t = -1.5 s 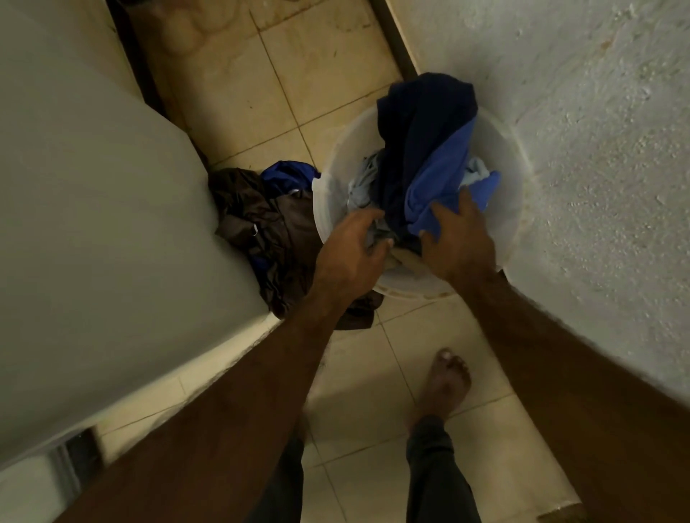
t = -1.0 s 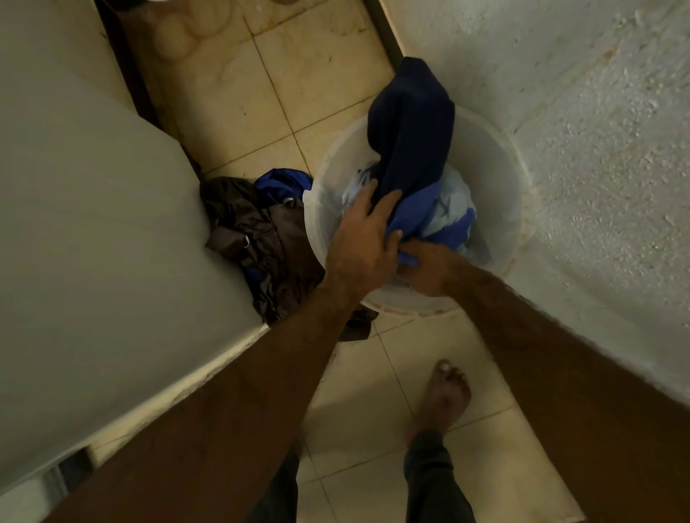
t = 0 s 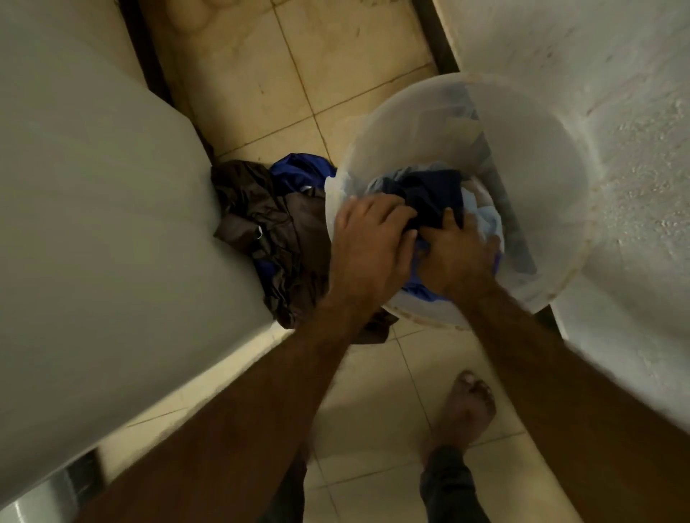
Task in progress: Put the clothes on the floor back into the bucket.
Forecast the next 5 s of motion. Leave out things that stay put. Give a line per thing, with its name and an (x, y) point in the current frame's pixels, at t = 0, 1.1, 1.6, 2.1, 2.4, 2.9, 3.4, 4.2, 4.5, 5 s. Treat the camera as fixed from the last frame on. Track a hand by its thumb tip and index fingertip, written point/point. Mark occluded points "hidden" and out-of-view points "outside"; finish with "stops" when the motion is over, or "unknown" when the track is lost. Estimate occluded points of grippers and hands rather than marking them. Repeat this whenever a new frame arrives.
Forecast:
navy and blue garment: (433, 216) (424, 230) stops
dark brown cloth: (286, 243) (286, 242) (254, 247) (253, 265) (254, 299) (229, 265) (399, 196) (461, 196) (434, 198) (432, 192)
left hand: (411, 229)/(409, 217) (301, 268)/(299, 272) (262, 308)/(269, 294) (215, 286)/(236, 287) (202, 263)/(235, 266) (273, 291)/(217, 174) (501, 138)/(493, 33) (456, 268)/(426, 234) (445, 253)/(424, 229) (439, 243)/(427, 214)
right hand: (416, 247)/(418, 225) (328, 325)/(333, 280) (281, 310)/(282, 267) (234, 339)/(256, 321) (229, 285)/(232, 307) (276, 162)/(274, 150) (499, 109)/(475, 127) (605, 129)/(621, 94) (496, 258)/(506, 219) (461, 257)/(464, 217)

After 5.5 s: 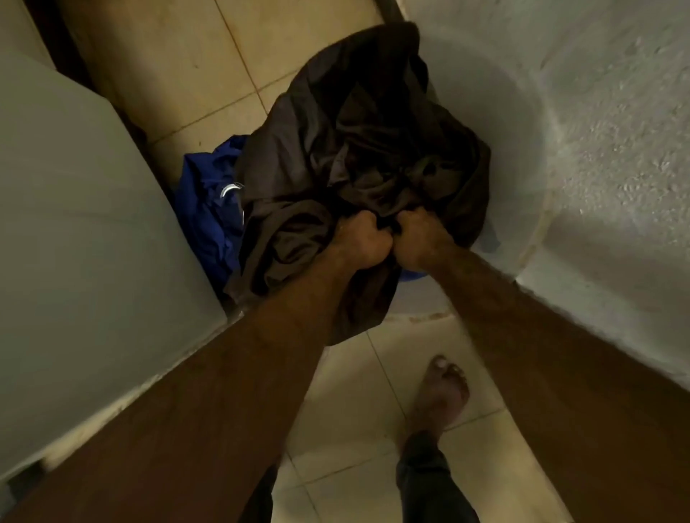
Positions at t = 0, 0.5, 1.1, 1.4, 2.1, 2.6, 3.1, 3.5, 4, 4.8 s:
dark brown cloth: (361, 173) (354, 174) (330, 190) (346, 179) (353, 196) (361, 179) (348, 185) (365, 183) (367, 170) (355, 188)
left hand: (387, 231)/(379, 232) (283, 221)/(294, 209) (322, 286)/(265, 240) (271, 249)/(270, 262) (278, 227)/(248, 209) (253, 229)/(263, 250) (276, 210)/(267, 173) (287, 213)/(288, 204) (299, 161)/(314, 151) (235, 250)/(227, 231)
right hand: (388, 234)/(393, 237) (285, 304)/(294, 252) (446, 148)/(441, 135) (338, 255)/(359, 168) (491, 176)/(495, 168) (309, 314)/(298, 230) (427, 142)/(422, 110) (461, 107)/(447, 89) (319, 241)/(346, 107) (385, 218)/(394, 197)

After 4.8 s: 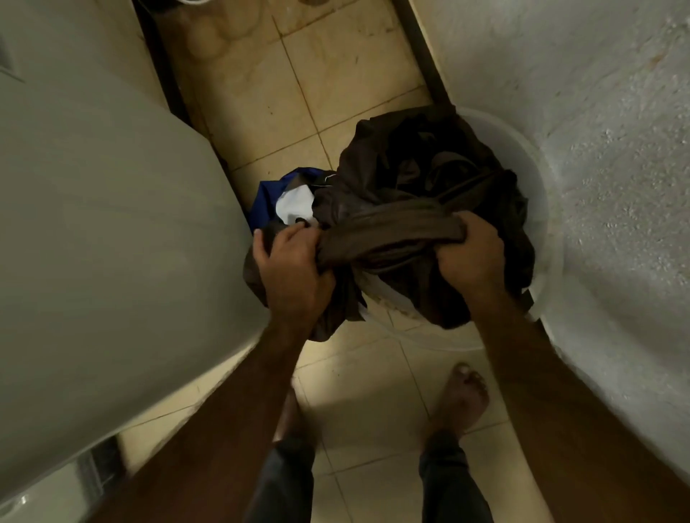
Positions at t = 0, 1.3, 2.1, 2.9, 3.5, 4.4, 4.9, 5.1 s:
dark brown cloth: (410, 216) (413, 203) (407, 200) (419, 210) (414, 206) (430, 223) (440, 228) (440, 228)
left hand: (326, 254)/(316, 241) (386, 249)/(346, 193) (414, 237)/(407, 209) (372, 215)/(351, 176) (357, 192)/(364, 184) (422, 256)/(420, 250) (310, 255)/(301, 251) (318, 266)/(288, 237)
right hand: (430, 238)/(436, 223) (473, 191)/(510, 181) (412, 275)/(422, 226) (405, 262)/(417, 224) (402, 178)/(422, 152) (409, 252)/(412, 199) (405, 272)/(415, 218) (405, 271)/(413, 217)

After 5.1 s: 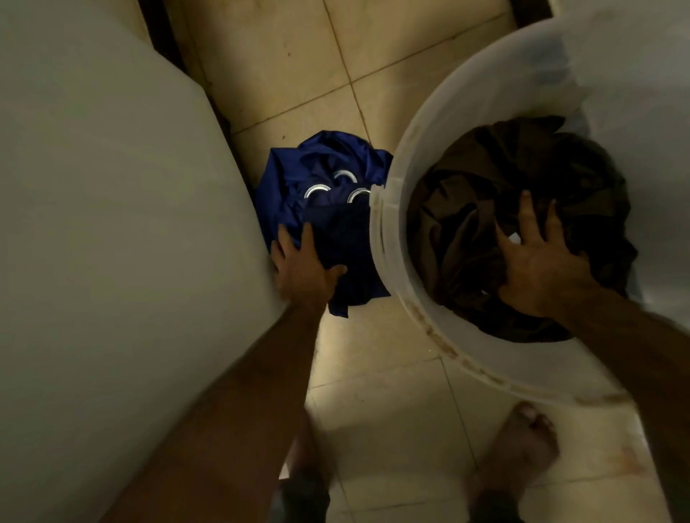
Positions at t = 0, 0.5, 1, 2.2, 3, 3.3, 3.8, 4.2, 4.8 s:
blue cloth with metal eyelets: (323, 216) (321, 228) hidden hidden hidden hidden hidden hidden outside
left hand: (344, 268)/(306, 227) (316, 257)/(321, 252) (269, 285)/(274, 259) outside (528, 290)/(499, 269) (440, 243)/(413, 230) (358, 279)/(367, 285) unknown
right hand: (472, 288)/(490, 210) (469, 286)/(485, 211) (450, 254)/(459, 190) outside (532, 286)/(548, 219) (522, 286)/(535, 227) (478, 236)/(498, 201) (524, 169)/(553, 70) (649, 278)/(653, 267)

